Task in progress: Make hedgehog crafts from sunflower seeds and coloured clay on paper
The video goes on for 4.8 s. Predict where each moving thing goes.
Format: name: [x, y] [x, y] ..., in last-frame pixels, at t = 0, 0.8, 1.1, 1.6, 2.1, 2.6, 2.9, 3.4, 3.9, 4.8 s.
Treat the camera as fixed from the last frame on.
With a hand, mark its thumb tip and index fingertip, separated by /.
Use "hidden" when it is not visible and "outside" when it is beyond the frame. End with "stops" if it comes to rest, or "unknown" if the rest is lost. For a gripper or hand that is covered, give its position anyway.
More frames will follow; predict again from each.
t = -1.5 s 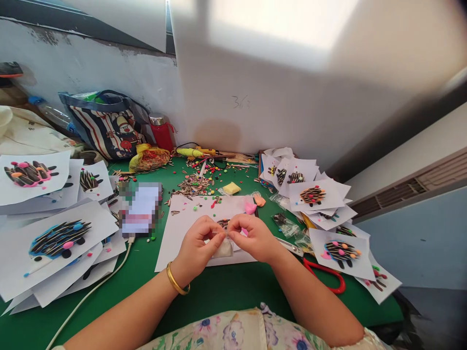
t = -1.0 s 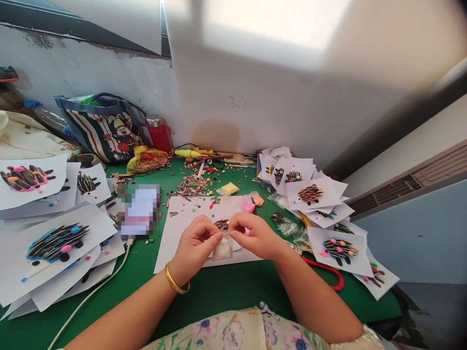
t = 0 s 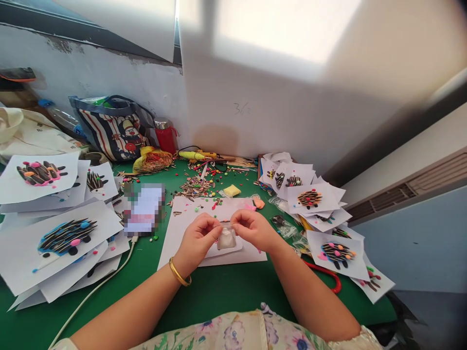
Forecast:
bag of white clay: [227, 238] [246, 194] [242, 191] stops
bag of pink clay: [250, 207] [250, 207] [247, 209] [239, 225] [229, 234] [228, 238] [227, 242] [225, 244] [227, 239] [246, 197]
left hand: [223, 226]/[220, 230] [212, 218]/[216, 211] [212, 218]/[217, 215] [220, 224]/[221, 221] [216, 223]/[218, 227] [227, 232]/[226, 233] [227, 232]/[225, 235] [222, 230]/[224, 235] [224, 232]/[224, 239] [210, 217]/[215, 207]
right hand: [233, 227]/[233, 228] [254, 191]/[248, 192] [245, 206]/[250, 207] [231, 226]/[234, 224] [229, 227]/[230, 229] [230, 224]/[231, 227] [232, 223]/[233, 225] [229, 233]/[229, 236] [230, 235]/[229, 238] [255, 208]/[249, 206]

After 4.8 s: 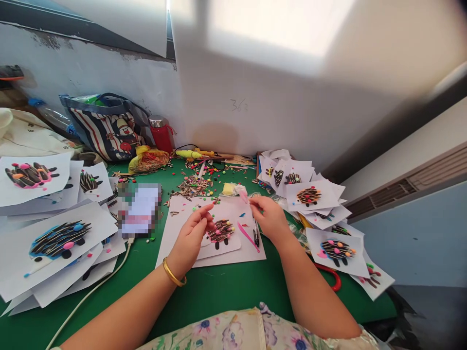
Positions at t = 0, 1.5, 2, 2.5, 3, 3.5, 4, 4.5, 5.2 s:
bag of black clay: hidden [222, 242] [238, 211] [245, 189] stops
left hand: [207, 217]/[212, 207] [220, 230]/[219, 226] [210, 219]/[215, 212] [216, 222]/[214, 218] [212, 220]/[214, 225] [211, 218]/[223, 218] [178, 209]/[207, 202] stops
right hand: [253, 207]/[247, 205] [233, 230]/[233, 235] [255, 208]/[247, 207] [241, 201]/[243, 191] [228, 222]/[221, 215] [221, 231]/[213, 228] [190, 291]/[185, 240] [194, 282]/[191, 235] [196, 276]/[190, 237]

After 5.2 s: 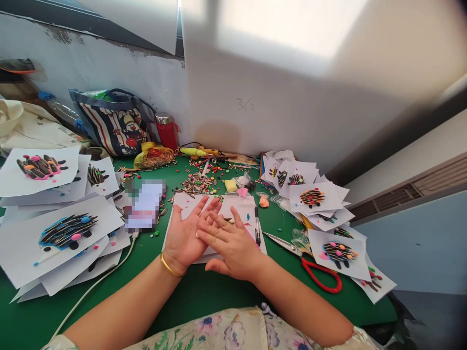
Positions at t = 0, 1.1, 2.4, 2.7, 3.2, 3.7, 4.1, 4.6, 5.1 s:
paper card with pink seed hedgehog: [228, 223] [228, 223] [221, 232] [220, 234] [219, 235] [219, 235] [220, 233] stops
left hand: [180, 203]/[209, 197] [187, 199]/[211, 198] [210, 226]/[221, 223] [210, 226]/[221, 224] [210, 225]/[220, 225] [209, 225]/[220, 225] [207, 225]/[218, 225] [203, 223]/[216, 213] [201, 222]/[213, 214]
right hand: [199, 271]/[195, 233] [225, 226]/[220, 224] [229, 221]/[226, 222] [223, 220]/[220, 220] [220, 221]/[218, 222] [219, 221]/[217, 221] [224, 217]/[220, 216] [248, 240]/[244, 243] [245, 242]/[239, 240]

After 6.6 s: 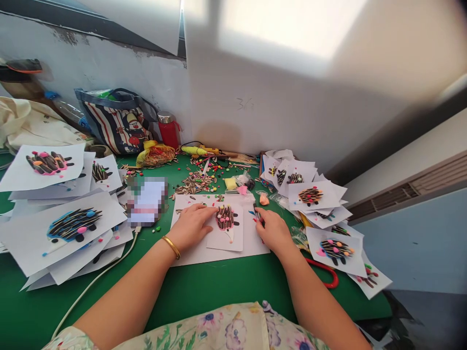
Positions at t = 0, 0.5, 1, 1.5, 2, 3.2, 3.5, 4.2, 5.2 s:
pink sculpting tool: [255, 218] [255, 217] [255, 224] [258, 212] [240, 221] [237, 236] [237, 236] [231, 235] [231, 235]
black pen: [256, 217] [255, 217] [246, 214] stops
left hand: [210, 227]/[218, 211] [210, 225]/[217, 208] [208, 223]/[215, 207] [208, 223]/[215, 206] [208, 224]/[214, 206] [208, 223]/[215, 206] [208, 223]/[215, 205] [214, 235]/[216, 204] [214, 235]/[216, 204]
right hand: [260, 221]/[256, 210] [259, 221]/[254, 209] [265, 219]/[263, 222] [264, 219]/[264, 222] [246, 223]/[242, 223] [244, 238]/[237, 236] [244, 238]/[235, 235] [242, 241]/[233, 236] [242, 242]/[234, 237]

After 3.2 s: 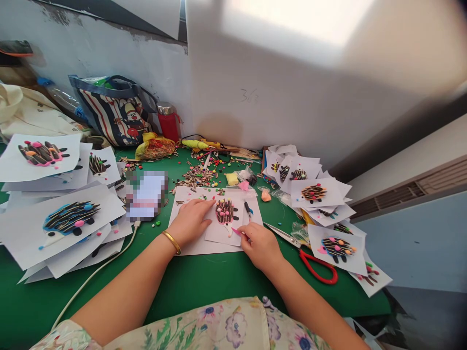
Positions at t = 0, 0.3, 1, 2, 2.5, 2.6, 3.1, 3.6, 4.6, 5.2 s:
pink sculpting tool: [238, 232] [238, 232] [232, 230] [231, 230] [233, 231] [232, 230] [240, 227] [239, 229] [240, 218] [240, 222]
left hand: [209, 218]/[216, 201] [209, 218]/[216, 201] [214, 231]/[217, 200] stops
right hand: [245, 234]/[238, 232] [245, 234]/[236, 231] [242, 238]/[234, 232] [243, 238]/[234, 232] [243, 238]/[234, 233] [243, 239]/[234, 233] [249, 233]/[240, 228] [247, 234]/[239, 230] [256, 222]/[243, 219] [247, 222]/[243, 224]

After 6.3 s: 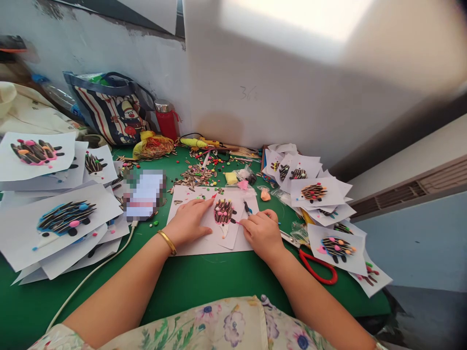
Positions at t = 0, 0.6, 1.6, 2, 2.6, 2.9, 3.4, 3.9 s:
pink sculpting tool: [239, 223] [239, 221] [239, 214] [240, 214] [239, 214] [240, 213] [245, 209] [255, 202]
right hand: [245, 223]/[241, 225] [246, 223]/[241, 224] [247, 215]/[242, 215] [246, 215]/[242, 215] [247, 215]/[242, 216] [248, 214]/[242, 214] [252, 211]/[247, 210] [260, 209]/[254, 204]

